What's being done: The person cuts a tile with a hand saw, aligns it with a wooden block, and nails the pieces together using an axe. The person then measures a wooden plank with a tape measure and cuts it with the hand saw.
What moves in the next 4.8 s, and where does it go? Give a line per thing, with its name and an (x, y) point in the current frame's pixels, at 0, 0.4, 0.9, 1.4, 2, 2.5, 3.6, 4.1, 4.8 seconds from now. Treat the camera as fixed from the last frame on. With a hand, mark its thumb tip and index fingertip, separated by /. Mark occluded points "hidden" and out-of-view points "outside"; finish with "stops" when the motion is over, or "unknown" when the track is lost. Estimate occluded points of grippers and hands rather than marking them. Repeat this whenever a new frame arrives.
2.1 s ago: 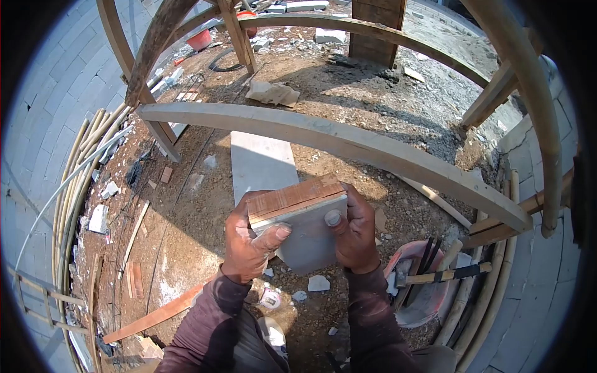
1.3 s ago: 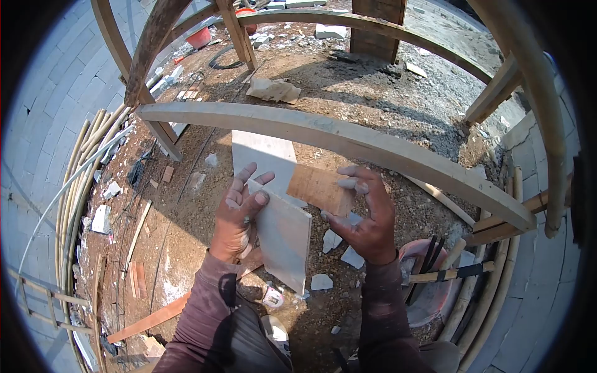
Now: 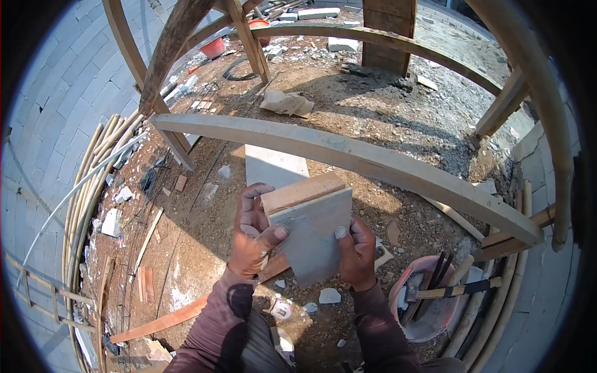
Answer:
small wooden block: (300, 191) (283, 213) (283, 218) (290, 228) (295, 229) (298, 228) (298, 223) (296, 224) (280, 234)
small rectangular tile piece: (315, 238) (360, 244) (307, 255) (319, 251) (323, 251) (324, 248) (324, 249) (320, 254) (301, 270)
left hand: (285, 229)/(267, 185) (243, 190)/(270, 174) (270, 203)/(292, 204) (286, 218)/(305, 215) (292, 218)/(310, 215) (295, 220)/(309, 215) (313, 246)/(315, 223) (307, 242)/(312, 226) (282, 246)/(284, 237)
right hand: (339, 228)/(331, 224) (367, 227)/(351, 215) (324, 240)/(323, 234) (337, 236)/(342, 228) (339, 237)/(346, 225) (340, 235)/(347, 224) (338, 237)/(346, 223) (329, 238)/(332, 219) (294, 244)/(299, 243)

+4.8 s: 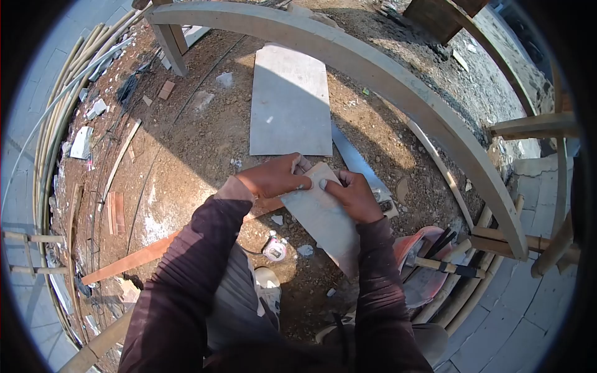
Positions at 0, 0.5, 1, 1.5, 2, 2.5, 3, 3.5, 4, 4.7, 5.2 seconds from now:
small wooden block: (304, 169) (281, 188) (265, 201) hidden hidden hidden hidden hidden hidden hidden hidden
small rectangular tile piece: (324, 216) (310, 196) (304, 196) (304, 191) (307, 191) (310, 190) (313, 184) (308, 189) (296, 180) (301, 181) (295, 175)
axe with taped wooden handle: (442, 267) (442, 267) (442, 267) (442, 267) (442, 267) (442, 267) (442, 267) (442, 267) (438, 268) (434, 323) (375, 324)
left hand: (308, 184)/(306, 171) (277, 187)/(279, 184) (273, 190)/(272, 187) (270, 190)/(272, 185) (272, 190)/(274, 187) (273, 190)/(274, 186) (271, 185)/(274, 182) (265, 189)/(258, 186) (256, 182)/(251, 182) (262, 183)/(254, 185) (257, 177)/(253, 182)
right hand: (323, 185)/(323, 182) (281, 203)/(292, 164) (276, 211)/(274, 168) (274, 209)/(270, 167) (278, 209)/(272, 169) (279, 213)/(277, 165) (254, 205)/(253, 174) (334, 291)/(333, 272) (436, 279)/(440, 274) (432, 329)/(443, 321) (384, 327)/(391, 323)

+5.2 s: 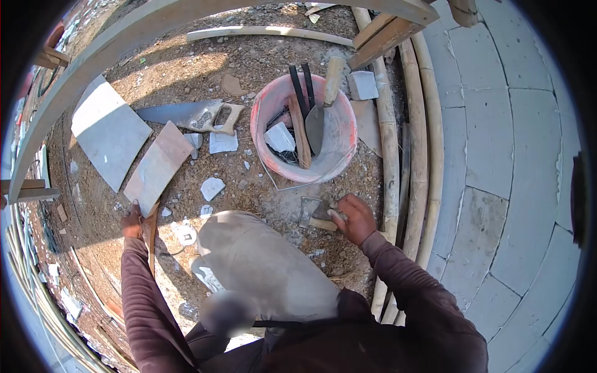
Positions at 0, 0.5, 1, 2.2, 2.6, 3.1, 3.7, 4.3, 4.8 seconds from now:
white stone chunk: (279, 137) (272, 133) (336, 114) (322, 135) stops
right hand: (334, 216)/(337, 207) (281, 147)/(274, 123) (341, 131)/(348, 106) (294, 157)/(293, 156) (279, 132)/(276, 127) (281, 148)/(280, 145) (284, 146)/(282, 144) (282, 148)/(282, 143) (287, 127)/(289, 124)

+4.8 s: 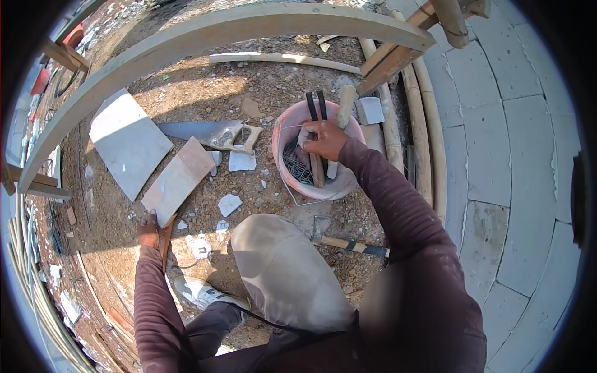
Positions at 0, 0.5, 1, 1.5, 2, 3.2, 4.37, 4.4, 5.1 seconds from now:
small rectangular tile piece: (178, 181) (176, 183) (165, 188) (165, 185) (169, 185) (168, 179) (168, 184) stops
axe with taped wooden handle: (343, 243) hidden hidden hidden hidden hidden (292, 222) (278, 220) (151, 210)
metal nail: (295, 126) (189, 176) (126, 217) (125, 219) (125, 219) (131, 225) stops
left hand: (153, 210)/(156, 216) (155, 211)/(154, 216) (151, 215)/(143, 213) stops
right hand: (305, 147)/(306, 145) (290, 116)/(293, 113) (143, 202)/(143, 194) (143, 202)/(142, 195) (143, 202)/(143, 195) (143, 211)/(142, 203) (292, 248)/(294, 240) (279, 244)/(281, 235) (169, 218)/(154, 202)

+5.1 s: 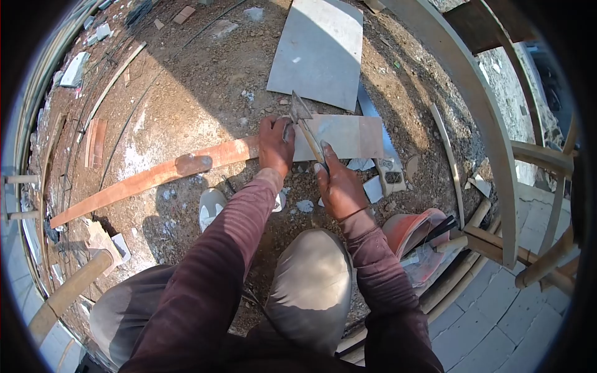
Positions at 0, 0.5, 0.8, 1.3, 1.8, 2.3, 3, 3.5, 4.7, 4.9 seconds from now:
small rectangular tile piece: (336, 137) (335, 137) (335, 137) (332, 136) (333, 145) (332, 144) (328, 144) (325, 147) (326, 171) (325, 170)
axe with taped wooden handle: (312, 140) (326, 145) (318, 158) (318, 158) (324, 166) (321, 150) (387, 160) (350, 152) (389, 145) (388, 143)
metal nail: (287, 127) (287, 127) (287, 127) (290, 133) (290, 133) (290, 133) (290, 133) (292, 130) (347, 149) (344, 147)
left hand: (290, 129)/(287, 120) (290, 128)/(287, 120) (290, 129)/(286, 119) (298, 147)/(297, 155) (298, 158)/(297, 163) (298, 157)/(297, 163) (298, 156)/(298, 163) (294, 155)/(290, 156) (302, 163)/(297, 131) (301, 161)/(295, 129)
right hand: (321, 171)/(327, 142) (330, 174)/(336, 154) (326, 184)/(332, 167) (325, 184)/(332, 166) (332, 193)/(337, 177) (335, 173)/(338, 153) (355, 181)/(361, 153) (346, 180)/(350, 172) (356, 166)/(366, 161) (355, 164)/(364, 161)

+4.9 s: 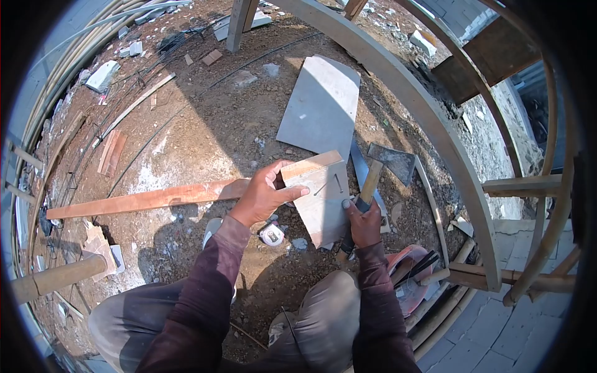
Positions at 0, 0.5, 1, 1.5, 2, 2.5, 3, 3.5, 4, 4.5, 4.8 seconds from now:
small rectangular tile piece: (322, 202) (320, 200) (306, 209) (269, 197) (279, 191) (278, 190) (278, 191) (281, 189) stops
axe with taped wooden handle: (371, 184) (367, 183) (366, 168) (329, 182) (328, 181) (328, 197) (309, 193) (318, 197) (316, 188) (336, 176) (320, 189)
metal nail: (338, 182) (335, 180) (329, 183) (299, 184) (297, 182) (297, 182) hidden hidden hidden hidden hidden
left hand: (305, 191)/(302, 169) (305, 188)/(301, 168) (300, 177)/(298, 165) (291, 152)/(279, 151) (296, 152)/(280, 157) (294, 152)/(281, 160) (295, 153)/(280, 160) (294, 152)/(281, 156) (295, 153)/(281, 157) (297, 155)/(282, 160) (299, 148)/(285, 152)
right hand: (345, 200)/(352, 199) (341, 201)/(351, 200) (340, 181)/(341, 176) (307, 184)/(311, 187) (313, 187)/(314, 192) (328, 215)/(333, 217) (313, 214)/(322, 215) (325, 216)/(333, 210) (321, 208)/(332, 205) (328, 198)/(339, 195) (322, 215)/(329, 209)

